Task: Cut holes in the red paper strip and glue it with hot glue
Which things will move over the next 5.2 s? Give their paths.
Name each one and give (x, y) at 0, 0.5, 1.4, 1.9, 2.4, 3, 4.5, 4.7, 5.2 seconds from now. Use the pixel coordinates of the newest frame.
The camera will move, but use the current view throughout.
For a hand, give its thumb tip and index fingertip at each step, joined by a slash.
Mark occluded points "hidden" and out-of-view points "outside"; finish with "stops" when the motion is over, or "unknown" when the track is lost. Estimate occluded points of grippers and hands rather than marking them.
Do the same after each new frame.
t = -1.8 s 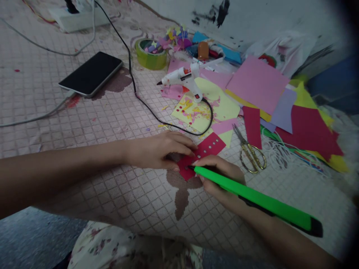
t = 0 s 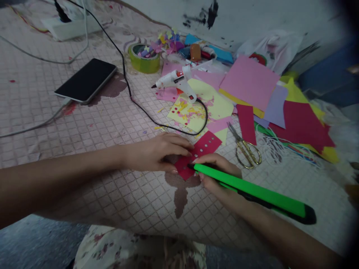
green and black utility knife: (252, 192) (248, 196) (247, 192) (247, 188) (248, 189) (245, 190) (263, 176) (274, 175) (276, 158)
left hand: (183, 173)/(194, 161) (181, 172)/(196, 162) (181, 171)/(196, 162) (182, 170)/(195, 162) (181, 169)/(194, 162) (180, 170)/(196, 164) (181, 145)/(188, 144) (187, 148)/(188, 151) (189, 178)/(200, 152)
right hand: (200, 168)/(194, 164) (199, 170)/(192, 166) (199, 168)/(191, 166) (199, 168)/(192, 167) (198, 168)/(192, 167) (199, 169)/(192, 167) (217, 154)/(216, 146) (227, 150)/(226, 143) (238, 136)/(237, 125)

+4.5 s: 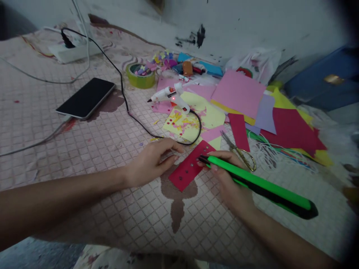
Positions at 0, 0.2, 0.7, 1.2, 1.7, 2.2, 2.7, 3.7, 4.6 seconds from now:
green and black utility knife: (256, 185) (266, 183) (268, 165) (214, 154) (212, 163) (234, 150) (234, 150) (253, 157) (251, 163)
red paper strip with holes: (191, 165) (191, 165) (193, 163) (192, 157) (201, 155) (193, 160) (202, 159) (219, 156) (214, 161)
left hand: (176, 156)/(184, 155) (182, 159)/(183, 162) (186, 189)/(195, 162) (174, 173)/(193, 160) (222, 186)/(209, 183) (196, 159)/(189, 152) (188, 167)/(187, 152) (190, 148)/(185, 143) (192, 141)/(188, 145)
right hand: (212, 163)/(210, 155) (221, 158)/(220, 152) (230, 145)/(229, 134) (220, 149)/(223, 136) (218, 153)/(214, 134) (220, 151)/(224, 136) (217, 149)/(225, 139) (229, 157)/(234, 147) (225, 162)/(232, 151)

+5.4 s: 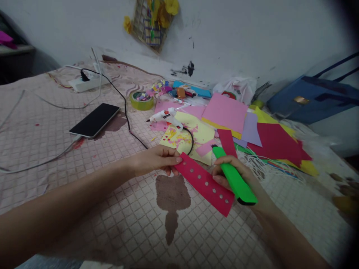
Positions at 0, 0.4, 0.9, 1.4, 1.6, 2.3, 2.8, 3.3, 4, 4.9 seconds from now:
green and black utility knife: (233, 176) (232, 180) (227, 183) (227, 184) (233, 180) (234, 163) (226, 177) (229, 199) (235, 209) (234, 207)
red paper strip with holes: (204, 183) (205, 188) (204, 191) (203, 193) (201, 203) (188, 219) (187, 222) (187, 227) stops
left hand: (188, 163)/(180, 170) (190, 165)/(182, 172) (192, 167)/(184, 175) (191, 178)/(185, 174) (189, 183)/(183, 180) (192, 231)/(197, 226) (186, 244)/(197, 230) (185, 256)/(197, 233) stops
right hand: (212, 178)/(215, 167) (210, 182)/(211, 171) (207, 184)/(208, 174) (205, 187)/(206, 176) (213, 177)/(216, 167) (228, 157)/(216, 157) (206, 175)/(201, 168) (206, 189)/(195, 176) (196, 195)/(190, 188) (197, 192)/(188, 188)

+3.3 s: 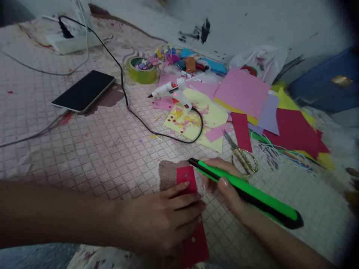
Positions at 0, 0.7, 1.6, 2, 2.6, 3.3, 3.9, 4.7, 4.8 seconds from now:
green and black utility knife: (246, 192) (253, 204) (251, 202) (249, 202) (303, 187) (259, 207) (257, 208) (252, 203) (255, 203)
left hand: (189, 244)/(202, 221) (190, 242)/(201, 221) (191, 243)/(202, 220) (191, 238)/(201, 221) (189, 244)/(200, 220) (190, 239)/(201, 221) (190, 237)/(202, 221) stops
right hand: (218, 179)/(205, 164) (204, 183)/(198, 177) (204, 181)/(195, 176) (202, 181)/(193, 175) (250, 158)/(253, 149) (206, 183)/(198, 175) stops

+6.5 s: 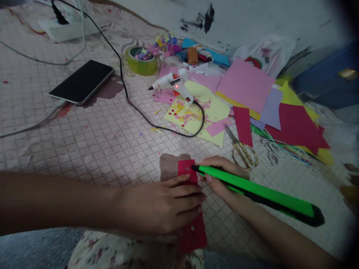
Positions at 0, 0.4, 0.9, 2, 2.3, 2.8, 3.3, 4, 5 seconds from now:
green and black utility knife: (257, 193) (254, 197) (256, 194) (254, 193) (257, 188) (252, 192) (254, 190) (256, 174) (256, 164)
left hand: (189, 229)/(201, 211) (190, 226)/(201, 211) (190, 225)/(201, 211) (189, 225)/(195, 215) (188, 224)/(195, 214) (187, 226)/(195, 215) (188, 226)/(194, 215) (187, 227)/(198, 216) (192, 173)/(192, 163)
right hand: (207, 173)/(201, 168) (204, 175)/(196, 169) (206, 173)/(199, 168) (204, 174)/(196, 169) (207, 171)/(200, 167) (205, 173)/(197, 168) (205, 172)/(199, 166) (213, 161)/(209, 155) (219, 153)/(216, 146)

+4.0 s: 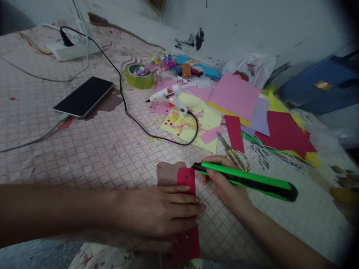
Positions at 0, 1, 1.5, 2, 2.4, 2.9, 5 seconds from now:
green and black utility knife: (246, 179) (245, 170) (245, 171) (246, 172) (243, 171) (247, 171) (245, 179)
red paper strip with holes: (186, 213) (187, 212) (186, 210) (186, 210) (186, 211) (186, 208) (201, 187)
left hand: (184, 235)/(194, 223) (187, 181)/(188, 170) (185, 179)/(185, 171) (180, 167)/(185, 169) (184, 193)/(185, 171) (176, 169)/(184, 165) (188, 155)/(186, 155)
right hand: (207, 168)/(203, 162) (212, 161)/(209, 154) (212, 161)/(210, 154) (212, 162)/(210, 155) (211, 161)/(209, 154) (212, 159)/(211, 152) (212, 159)/(219, 144)

